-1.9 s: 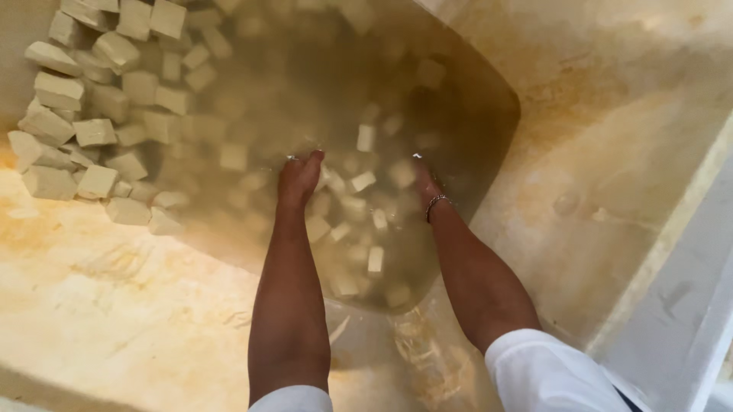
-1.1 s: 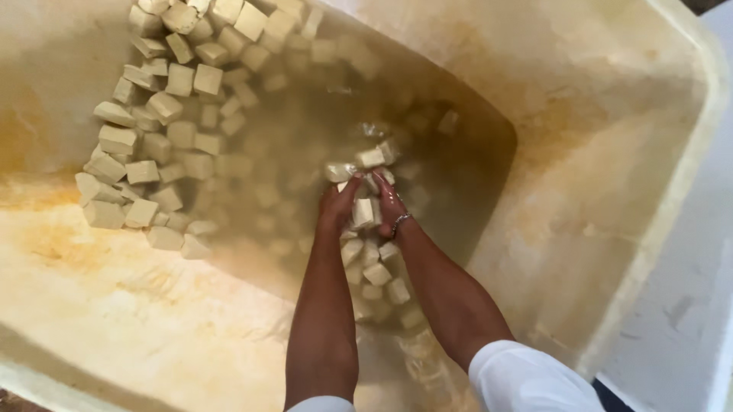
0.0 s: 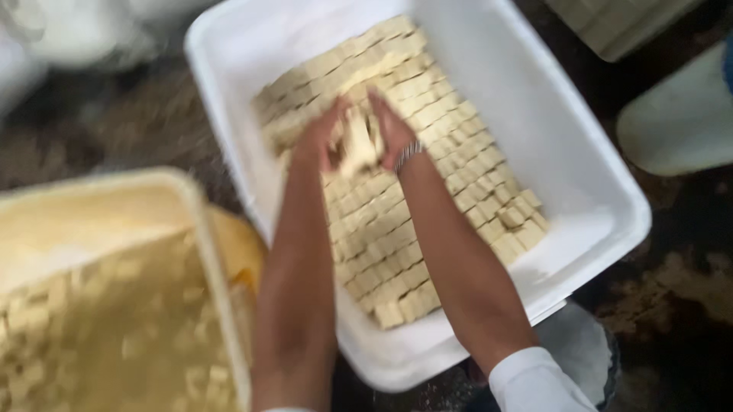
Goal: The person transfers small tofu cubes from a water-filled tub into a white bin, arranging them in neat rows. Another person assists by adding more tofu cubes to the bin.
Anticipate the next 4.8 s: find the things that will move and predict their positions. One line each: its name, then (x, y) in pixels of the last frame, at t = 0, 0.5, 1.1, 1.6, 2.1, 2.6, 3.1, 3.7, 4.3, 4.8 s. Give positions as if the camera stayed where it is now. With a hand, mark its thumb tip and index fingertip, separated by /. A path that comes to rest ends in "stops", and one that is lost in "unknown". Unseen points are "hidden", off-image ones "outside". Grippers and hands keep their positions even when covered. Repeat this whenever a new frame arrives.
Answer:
handful of tofu cubes: (359, 140) (385, 203) (385, 203) (385, 203) (385, 203) (385, 203) (385, 203) (385, 203) hidden hidden
handful of tofu cubes: hidden hidden hidden hidden outside outside outside (138, 191) (372, 201) (375, 212)
left hand: (339, 95)/(345, 110) (366, 158)/(353, 163) outside outside outside outside outside (76, 181)/(101, 182) (362, 183)/(369, 195) (338, 195)/(339, 200)
right hand: (373, 87)/(360, 93) (396, 146)/(396, 160) (109, 313)/(117, 313) (245, 405)/(258, 406) (235, 410)/outside (206, 406)/outside outside (182, 181)/(175, 158) (385, 198)/(373, 182) (417, 163)/(417, 158)

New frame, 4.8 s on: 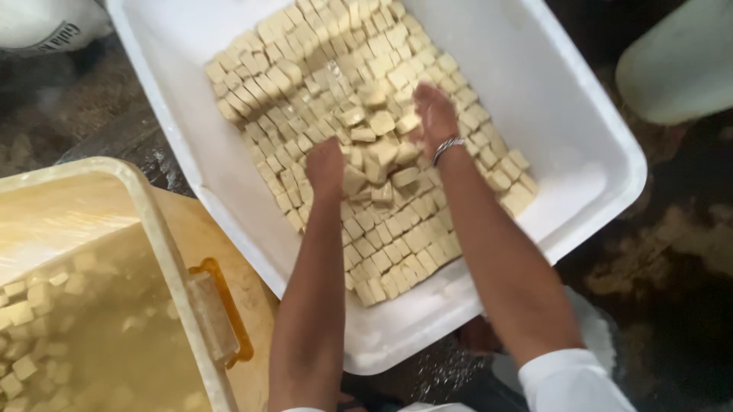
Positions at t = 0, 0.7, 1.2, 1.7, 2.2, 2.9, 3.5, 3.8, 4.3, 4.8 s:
tofu cube: hidden hidden hidden (433, 65) (432, 114) (434, 145) (427, 151) (438, 132) (450, 160) (486, 186)
left hand: (332, 140)/(336, 146) (417, 139)/(402, 128) (402, 130)/(402, 134) (398, 128)/(398, 119) (408, 124)/(424, 125) (419, 172)/(401, 168) (425, 168)/(397, 166) (417, 184)/(400, 178) (431, 187)/(418, 175) (479, 198)/(470, 190)
right hand: (417, 91)/(419, 83) (433, 117)/(429, 108) (422, 114)/(410, 96) (426, 78)/(427, 53) (431, 140)/(433, 103) (456, 158)/(430, 144) (439, 160)/(419, 154) (455, 157)/(431, 129) (470, 172)/(441, 156) (511, 188)/(486, 196)

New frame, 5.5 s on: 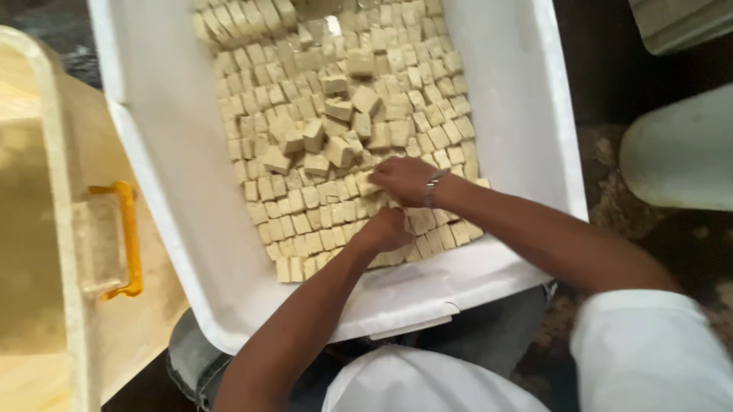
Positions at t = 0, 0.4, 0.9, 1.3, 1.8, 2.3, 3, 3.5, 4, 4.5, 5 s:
tofu cube: (339, 151) (339, 151) (342, 153) (341, 207) (381, 196) hidden hidden hidden hidden hidden hidden
tofu cube: (400, 133) (399, 134) (399, 136) (411, 109) (403, 105) (394, 100) (394, 100) (394, 100) (385, 92) (382, 80) hidden
tofu cube: (379, 136) (379, 136) (379, 136) (379, 136) (374, 122) (351, 187) (351, 217) hidden hidden hidden hidden
left hand: (409, 236)/(401, 224) (358, 179)/(352, 162) (343, 162)/(338, 137) (337, 218)/(340, 197) (399, 229)/(385, 215) (411, 243)/(402, 225) (348, 238)/(347, 230) (335, 219)/(335, 213) (320, 127)/(303, 122) (321, 157)/(303, 157) (337, 171)/(330, 157)
right hand: (390, 189)/(374, 181) (392, 141)/(387, 130) (397, 146)/(393, 127) (405, 131)/(408, 107) (378, 142)/(368, 122) (362, 206)/(343, 176) (362, 237)/(358, 225) (349, 153)/(335, 141) (391, 111)/(383, 94) (384, 105)/(390, 83) (356, 133)/(362, 100)

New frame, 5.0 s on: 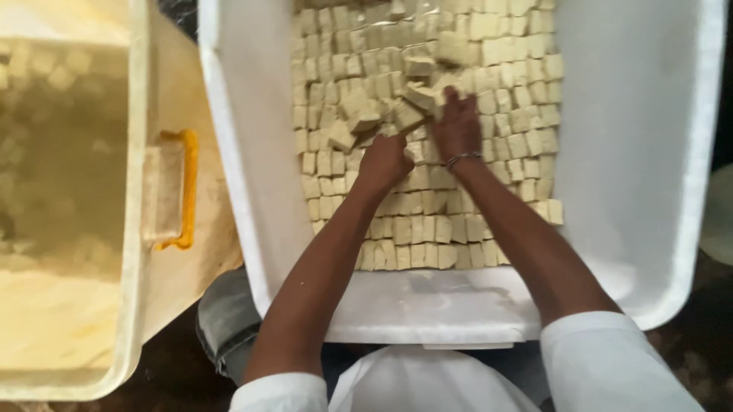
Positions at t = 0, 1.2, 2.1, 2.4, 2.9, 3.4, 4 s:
tofu cube: (405, 154) (362, 223) hidden hidden hidden hidden hidden
tofu cube: (441, 114) (371, 234) hidden hidden hidden hidden hidden
left hand: (408, 160)/(403, 144) (357, 225)/(354, 222) (355, 228)/(352, 212) (351, 195)/(350, 180) (264, 198)/(260, 175) (283, 194)/(284, 178) (366, 113)/(370, 102)
right hand: (432, 122)/(449, 89) (375, 256)/(374, 232) (368, 130)/(364, 118) (351, 137)/(354, 125) (343, 156)/(343, 136) (332, 239)/(326, 236) (363, 149)/(365, 149)

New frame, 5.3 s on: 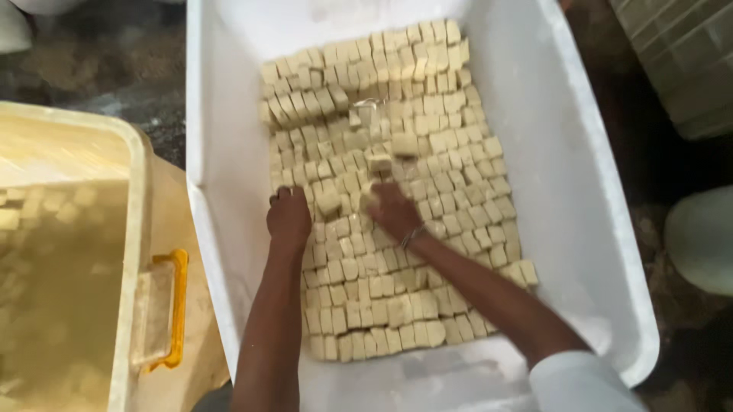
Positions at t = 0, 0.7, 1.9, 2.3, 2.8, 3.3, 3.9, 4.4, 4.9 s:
tofu cube: (404, 145) (417, 116) (491, 241) (504, 248) hidden hidden hidden hidden hidden
tofu cube: (380, 164) (380, 164) (380, 164) (380, 164) (380, 164) (380, 170) (435, 238) (462, 255) hidden
left hand: (300, 200)/(297, 189) (347, 210)/(344, 198) (453, 249)/(451, 232) (493, 260)/(483, 256) (486, 268)/(476, 261) (488, 273)/(463, 254) (409, 270)/(404, 261) (465, 275)/(461, 264) (473, 290)/(456, 253)
right hand: (367, 202)/(373, 179) (411, 132)/(430, 108) (514, 256)/(475, 233) (530, 264)/(486, 262) (522, 254)/(518, 253) (401, 188)/(395, 173) (440, 243)/(436, 244) (478, 263)/(462, 255) (490, 244)/(470, 234)

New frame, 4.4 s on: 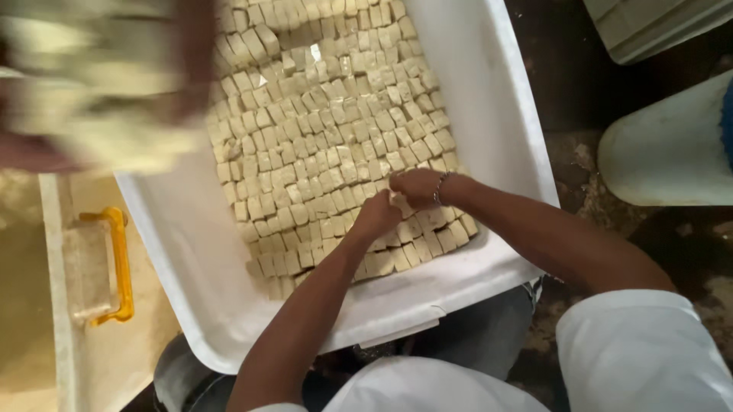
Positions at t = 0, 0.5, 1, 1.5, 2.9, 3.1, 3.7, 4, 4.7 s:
left hand: (400, 213)/(397, 203) (406, 224)/(390, 193) (377, 198)/(361, 188) (361, 212)/(354, 196) (318, 176)/(307, 160) (342, 182)/(325, 168) (371, 225)/(366, 216) (359, 226)/(357, 211) (362, 226)/(349, 208)
right hand: (411, 199)/(397, 194) (421, 180)/(403, 174) (375, 155)/(366, 142) (372, 165)/(369, 148) (385, 220)/(369, 210) (387, 216)/(374, 214) (376, 222)/(368, 209) (376, 206)/(376, 203) (355, 127)/(338, 117)

